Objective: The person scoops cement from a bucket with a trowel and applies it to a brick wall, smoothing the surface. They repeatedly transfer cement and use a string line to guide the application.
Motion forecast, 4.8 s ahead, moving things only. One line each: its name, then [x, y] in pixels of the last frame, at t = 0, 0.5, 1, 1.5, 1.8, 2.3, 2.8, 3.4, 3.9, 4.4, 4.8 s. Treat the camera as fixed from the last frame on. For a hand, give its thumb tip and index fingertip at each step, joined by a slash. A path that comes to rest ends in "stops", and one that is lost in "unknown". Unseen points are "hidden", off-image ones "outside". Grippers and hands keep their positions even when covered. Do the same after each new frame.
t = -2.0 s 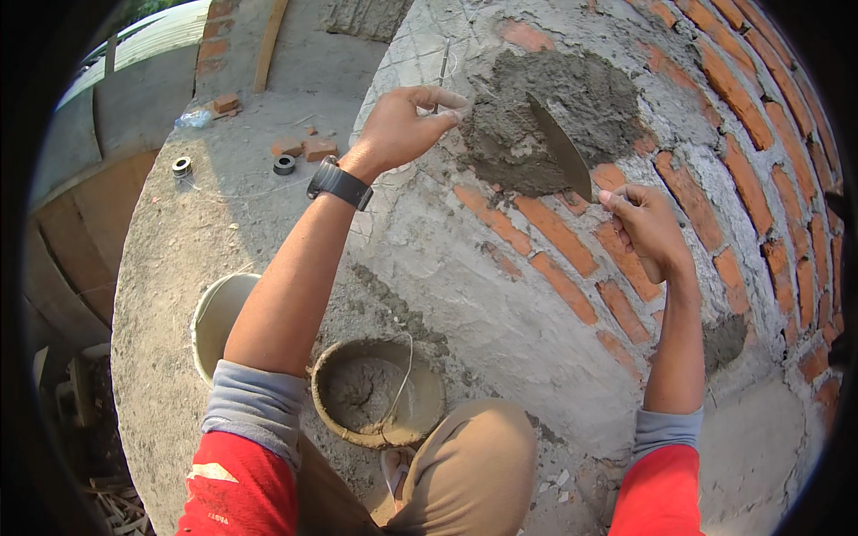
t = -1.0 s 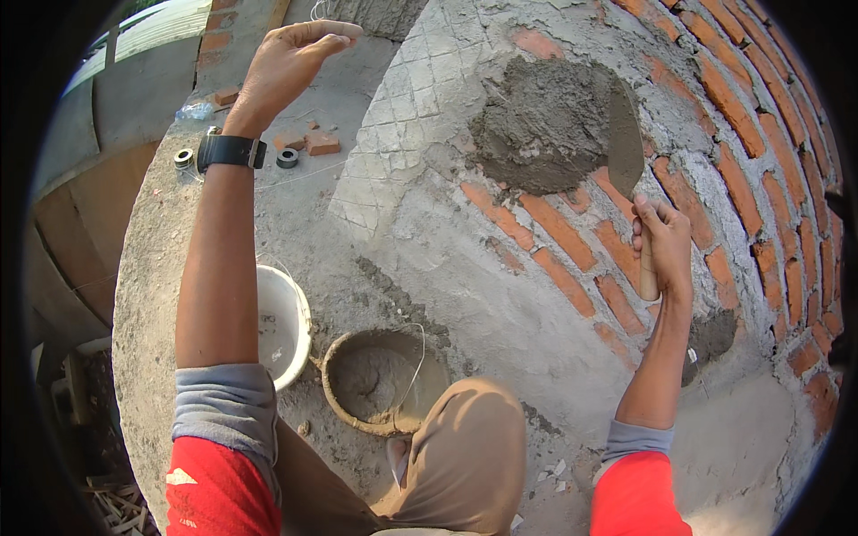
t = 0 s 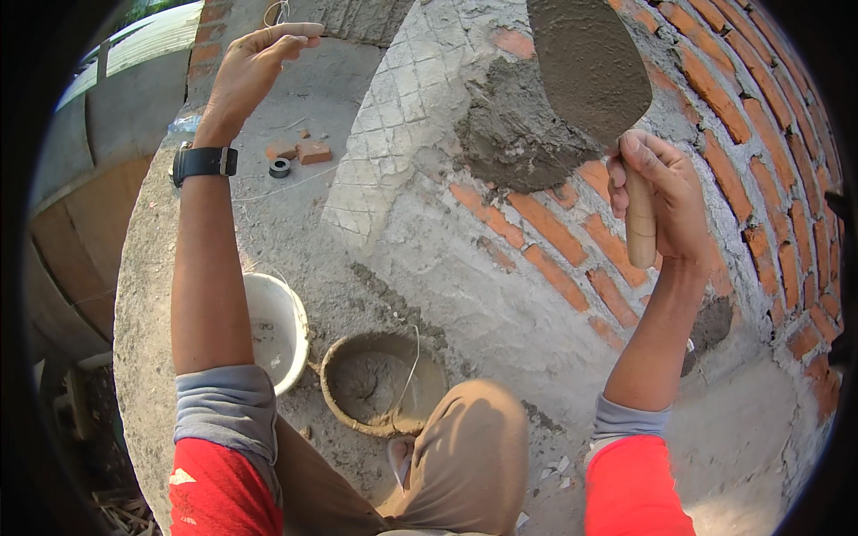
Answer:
steel trowel with wooden handle: [610, 100] [496, 261] [513, 173] [575, 205] [532, 242] [506, 173] [576, 222] [499, 314] [485, 349] [417, 396] [470, 349]
left hand: [298, 39]/[313, 31] [271, 39]/[294, 27] [284, 36]/[287, 38] [279, 33]/[282, 38] [276, 36]/[276, 38] [272, 25]/[274, 26] [262, 41]/[261, 38] [275, 26]/[267, 25] unknown
right hand: [629, 139]/[612, 157] [542, 276]/[561, 271] [522, 205]/[522, 219] [590, 244]/[598, 252] [571, 265]/[570, 272] [531, 205]/[535, 219] [596, 263]/[610, 262] [541, 333]/[556, 320] [529, 353]/[536, 342] [451, 399]/[458, 391] [495, 380]/[511, 379]

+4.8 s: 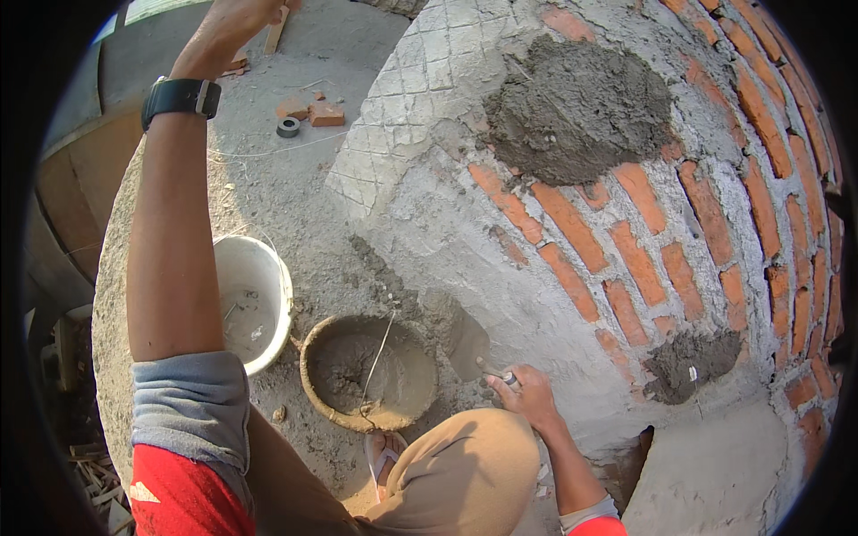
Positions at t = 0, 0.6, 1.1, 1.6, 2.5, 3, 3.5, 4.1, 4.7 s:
steel trowel with wooden handle: [466, 346] [672, 166] [525, 176] [595, 184] [672, 178] [647, 170] [682, 146] [581, 121] [678, 139]
right hand: [489, 383]/[506, 384] [678, 200]/[685, 225] [555, 204]/[575, 216] [621, 222]/[640, 233] [694, 206]/[692, 228] [665, 197]/[670, 221] [701, 200]/[690, 216] [610, 132]/[628, 163] [711, 177]/[719, 197]

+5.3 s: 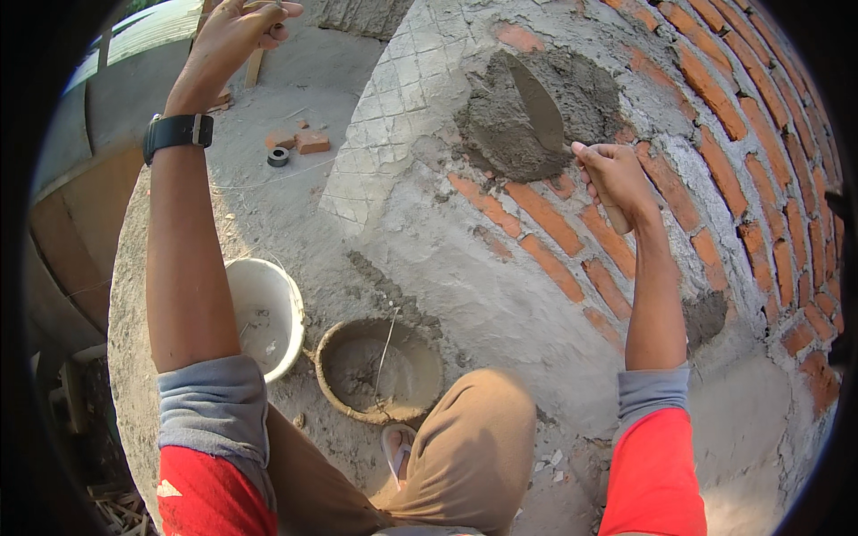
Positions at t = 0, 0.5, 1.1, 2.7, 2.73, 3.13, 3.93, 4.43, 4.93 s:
steel trowel with wooden handle: [554, 134] [609, 166] [604, 95] [431, 374] [427, 373] [416, 361] [411, 361] stops
thin white string line with nail: hidden [283, 2] outside hidden hidden hidden hidden hidden [544, 133]
left hand: [280, 4]/outside [282, 18]/outside [264, 11]/outside [381, 70]/[376, 65] [382, 73]/[377, 68] [264, 280]/[263, 272] [265, 344]/[259, 336] [292, 323]/[288, 308] [335, 199]/[333, 198]
right hand: [576, 145]/[585, 170] [632, 185]/[638, 205] [623, 138]/[610, 161] [475, 369]/[478, 361] [471, 366]/[473, 357] [454, 347]/[447, 337] [457, 349]/[446, 337] [444, 341]/[444, 335] [449, 343]/[449, 325]

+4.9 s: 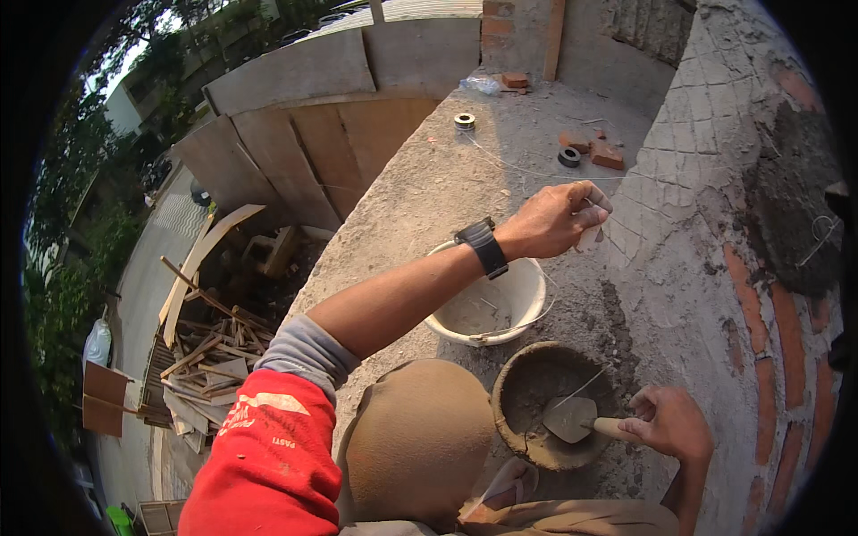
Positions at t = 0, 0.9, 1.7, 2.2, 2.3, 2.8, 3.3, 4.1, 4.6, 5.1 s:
thin white string line with nail: [821, 230] [833, 208] [844, 230] [731, 113] [732, 122] [737, 127] [731, 122] [736, 130] [737, 128] [735, 119]
left hand: [603, 217]/[603, 216] [828, 203]/[815, 167] unknown

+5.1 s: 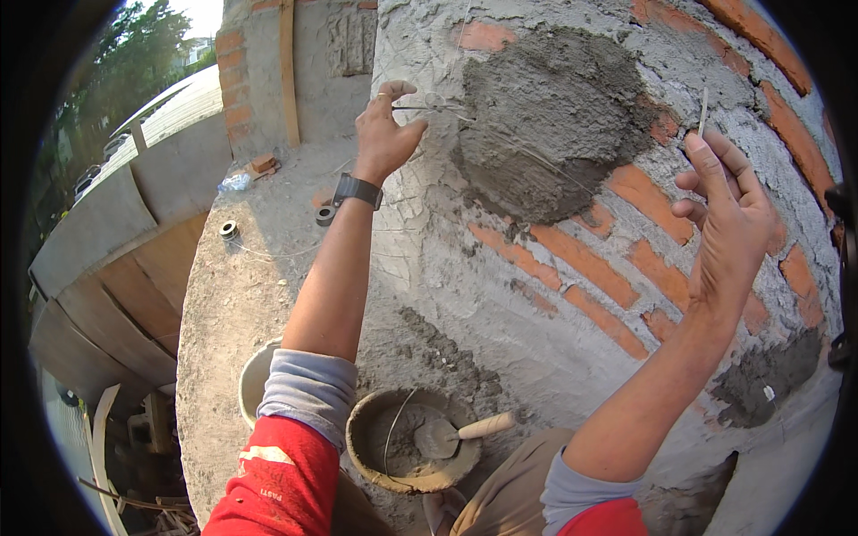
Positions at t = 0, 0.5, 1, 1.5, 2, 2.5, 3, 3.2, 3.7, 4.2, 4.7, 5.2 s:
small white flat strip: [702, 114] [599, 160] [543, 175] [533, 171] [529, 167] [538, 156] [542, 152] [541, 156] [540, 142] stops
left hand: [415, 119]/[406, 89] [462, 129]/[455, 136] [535, 186]/[517, 166] [542, 189]/[510, 156] [537, 184]/[504, 159] [545, 177]/[518, 157] [549, 175]/[522, 157] [550, 177]/[520, 157] [551, 164]/[507, 142] [534, 166]/[508, 141] [492, 142]/[487, 123] [498, 142]/[496, 128]
right hand: [691, 138]/[701, 136] [597, 189]/[612, 172] [552, 199]/[558, 193] [538, 194]/[542, 177] [590, 201]/[593, 180] [604, 202]/[600, 187] [607, 199]/[604, 186] [607, 198]/[604, 186] [606, 199]/[602, 188] [583, 196]/[587, 183] [541, 164]/[547, 148] [543, 157]/[549, 144]

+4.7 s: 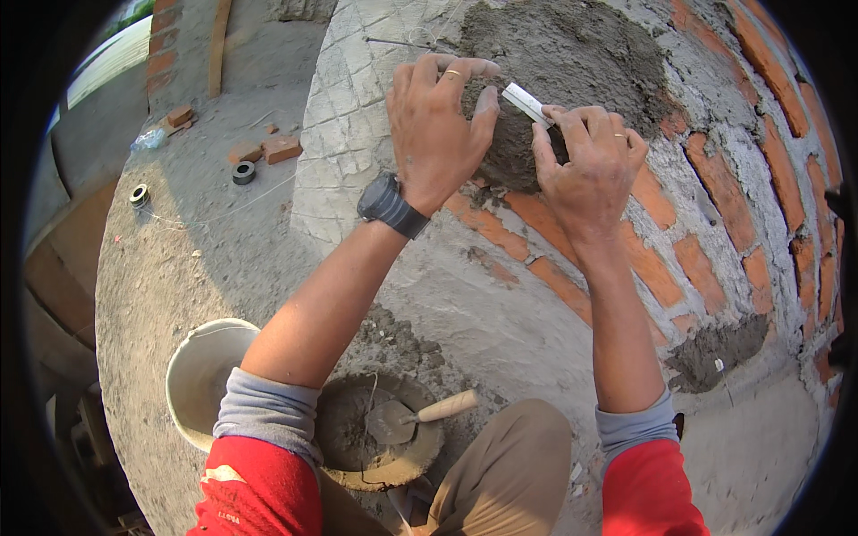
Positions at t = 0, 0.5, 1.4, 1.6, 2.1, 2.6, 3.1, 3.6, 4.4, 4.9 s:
steel trowel with wooden handle: [408, 418] [408, 418] [408, 418] [408, 418] [408, 418] [408, 418] [408, 418] [419, 424] [465, 358] [518, 236]
left hand: [488, 94]/[490, 73] [495, 96]/[497, 80] [504, 101]/[508, 81] [496, 96]/[498, 73] [487, 93]/[488, 73] [510, 107]/[511, 91] [498, 92]/[499, 76] [428, 57]/[439, 40] [459, 76]/[471, 59] [462, 66]/[469, 56]
right hand: [541, 129]/[551, 114] [544, 122]/[553, 109] [540, 123]/[551, 105] [534, 131]/[537, 100] [527, 152]/[529, 114] [533, 167]/[543, 131] [481, 274]/[487, 241] [455, 432]/[459, 407] [516, 395]/[519, 383] [511, 310]/[508, 308]

